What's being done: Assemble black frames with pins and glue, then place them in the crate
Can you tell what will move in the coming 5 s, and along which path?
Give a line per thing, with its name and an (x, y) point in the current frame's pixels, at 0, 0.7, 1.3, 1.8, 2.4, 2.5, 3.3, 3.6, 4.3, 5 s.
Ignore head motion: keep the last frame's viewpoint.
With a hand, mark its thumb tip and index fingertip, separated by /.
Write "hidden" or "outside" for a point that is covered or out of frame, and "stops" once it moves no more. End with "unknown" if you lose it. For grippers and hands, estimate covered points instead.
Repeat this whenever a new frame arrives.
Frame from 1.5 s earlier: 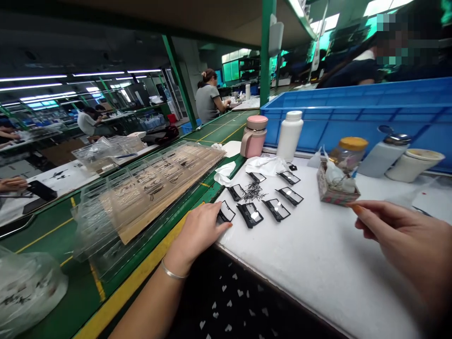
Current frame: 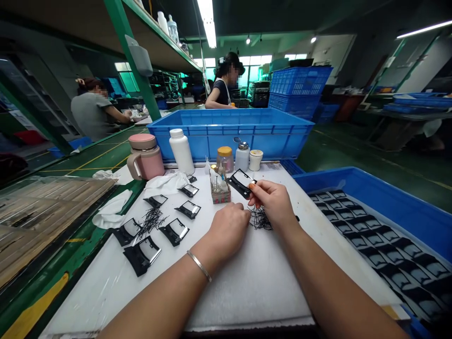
black plastic frame with clear window: (242, 183) (247, 180) (235, 190) (233, 197) (233, 192) (233, 192) (232, 193) (231, 194) (230, 193) (226, 194)
left hand: (243, 220)/(244, 228) (241, 221)/(247, 223) (230, 199)/(231, 199) (226, 196)/(227, 197) (230, 198)/(232, 201) (230, 198)/(232, 201) (229, 199)/(232, 201) (231, 198)/(233, 199) (229, 195)/(223, 184) (226, 192)/(218, 180)
right hand: (248, 184)/(251, 196) (254, 180)/(255, 194) (241, 191)/(242, 203) (239, 194)/(242, 207) (240, 196)/(238, 203) (238, 195)/(237, 202) (236, 198)/(233, 200) (236, 199)/(232, 204) (232, 202)/(232, 203) (233, 206)/(230, 200)

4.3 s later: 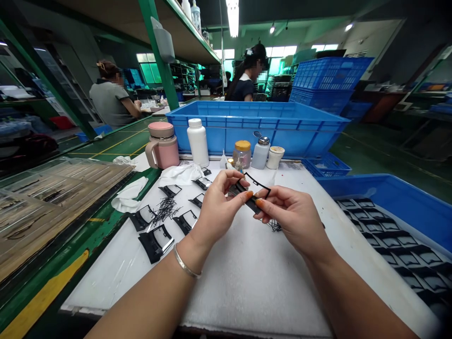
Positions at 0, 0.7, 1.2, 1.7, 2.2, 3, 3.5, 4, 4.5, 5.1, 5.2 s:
left hand: (251, 191)/(245, 178) (249, 188)/(240, 173) (249, 188)/(241, 173) (249, 190)/(242, 173) (239, 178)/(225, 158) (168, 211)/(175, 209) (184, 198)/(197, 181) (236, 189)/(240, 182) (233, 193)/(233, 193) (232, 194)/(233, 195) (235, 197)/(236, 199)

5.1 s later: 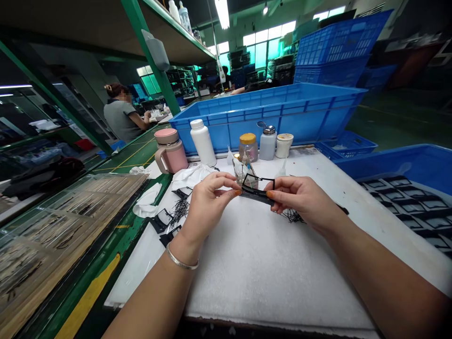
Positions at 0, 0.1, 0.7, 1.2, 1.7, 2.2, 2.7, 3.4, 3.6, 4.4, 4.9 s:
black plastic frame with clear window: (257, 188) (257, 189) (260, 192) (258, 193) (257, 195) (257, 196) (259, 197) (260, 193) (259, 195) stops
left hand: (240, 190)/(242, 190) (244, 192)/(245, 193) (249, 196)/(253, 197) (252, 200)/(253, 198) (249, 200)/(252, 203) (246, 199)/(250, 204) (248, 200)/(251, 205) (252, 196)/(249, 190) (251, 193)/(247, 192) stops
right hand: (265, 191)/(265, 194) (264, 192)/(265, 195) (261, 193)/(257, 194) (260, 193)/(255, 196) (258, 197)/(252, 199) (258, 199)/(251, 200) (255, 204)/(254, 204) (259, 198)/(258, 199) (256, 199)/(256, 200) (258, 201)/(254, 197) (261, 190)/(253, 196)

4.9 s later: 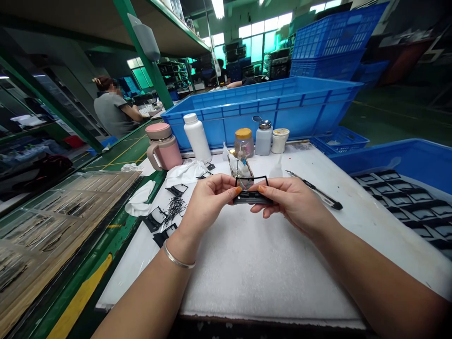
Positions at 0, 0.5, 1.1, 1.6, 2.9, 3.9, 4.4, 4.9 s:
black plastic frame with clear window: (251, 189) (249, 192) (250, 193) (263, 189) (263, 201) (256, 187) (255, 198) (260, 202)
left hand: (245, 188)/(241, 186) (254, 191)/(245, 184) (250, 191)/(245, 182) (256, 200)/(269, 191) (257, 197)/(255, 193) (245, 197)/(258, 196) (251, 197)/(254, 193) (253, 197)/(255, 190)
right hand: (256, 186)/(248, 192) (253, 187)/(246, 196) (260, 184)/(258, 197) (265, 183)/(268, 199) (264, 185)/(265, 194) (263, 183)/(269, 201) (260, 192)/(254, 189) (259, 192)/(251, 192)

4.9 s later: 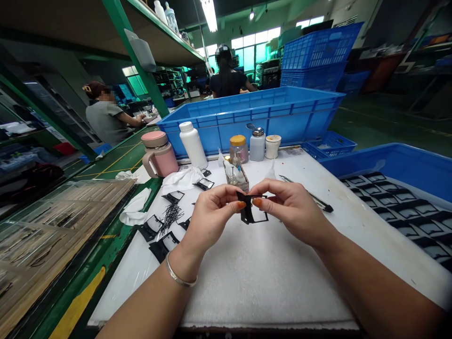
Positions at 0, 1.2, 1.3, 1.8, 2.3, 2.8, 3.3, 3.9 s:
black plastic frame with clear window: (254, 208) (249, 194) (249, 194) (249, 194) (242, 186) (245, 188) (247, 189) (224, 173)
left hand: (248, 203)/(249, 197) (238, 203)/(248, 203) (238, 204)/(248, 203) (235, 205)/(251, 205) (233, 189)/(228, 184) (238, 191)/(232, 185) (239, 192)/(236, 188) (219, 181)/(216, 178)
right hand: (253, 198)/(246, 199) (258, 192)/(256, 187) (258, 191)/(256, 188) (259, 193)/(257, 188) (254, 192)/(248, 199) (259, 190)/(264, 209) (260, 191)/(266, 210) (269, 177)/(272, 168)

